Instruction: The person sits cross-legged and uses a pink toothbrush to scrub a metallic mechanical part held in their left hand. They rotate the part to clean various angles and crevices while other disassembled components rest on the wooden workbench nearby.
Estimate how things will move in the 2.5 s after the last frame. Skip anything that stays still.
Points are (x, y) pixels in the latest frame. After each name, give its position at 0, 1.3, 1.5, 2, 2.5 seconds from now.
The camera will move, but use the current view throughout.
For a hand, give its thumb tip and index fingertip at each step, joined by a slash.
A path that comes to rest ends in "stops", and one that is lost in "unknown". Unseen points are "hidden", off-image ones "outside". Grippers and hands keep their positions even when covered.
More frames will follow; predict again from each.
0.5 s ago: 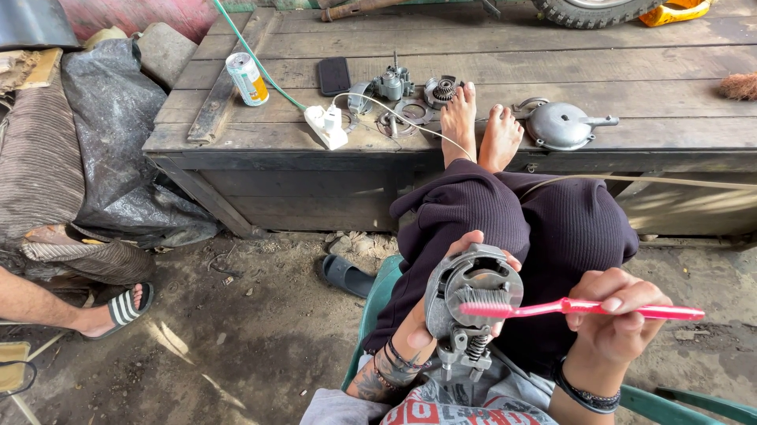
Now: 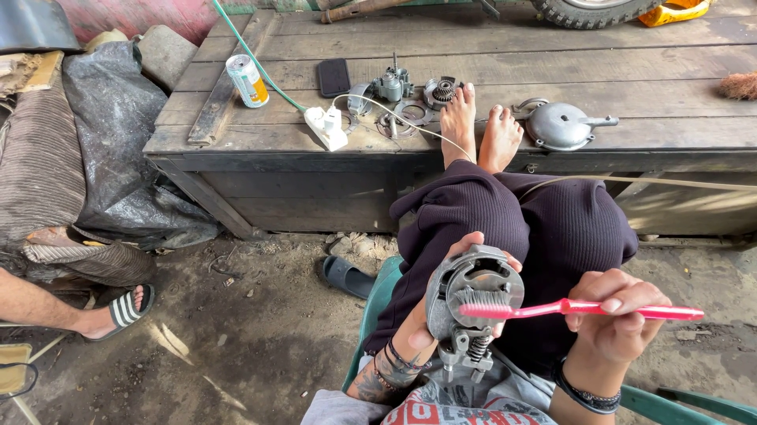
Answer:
pink toothbrush: (580, 307) (594, 316) (603, 320) (637, 316) (592, 331)
left hand: (412, 343)/(478, 228) (413, 353)/(480, 236) (412, 353)/(480, 235) (490, 241)/(523, 267) (411, 356)/(477, 243)
right hand: (630, 316)/(602, 310) (650, 312)/(616, 313) (666, 314)/(633, 315) (691, 310)/(659, 315) (645, 319)/(614, 326)

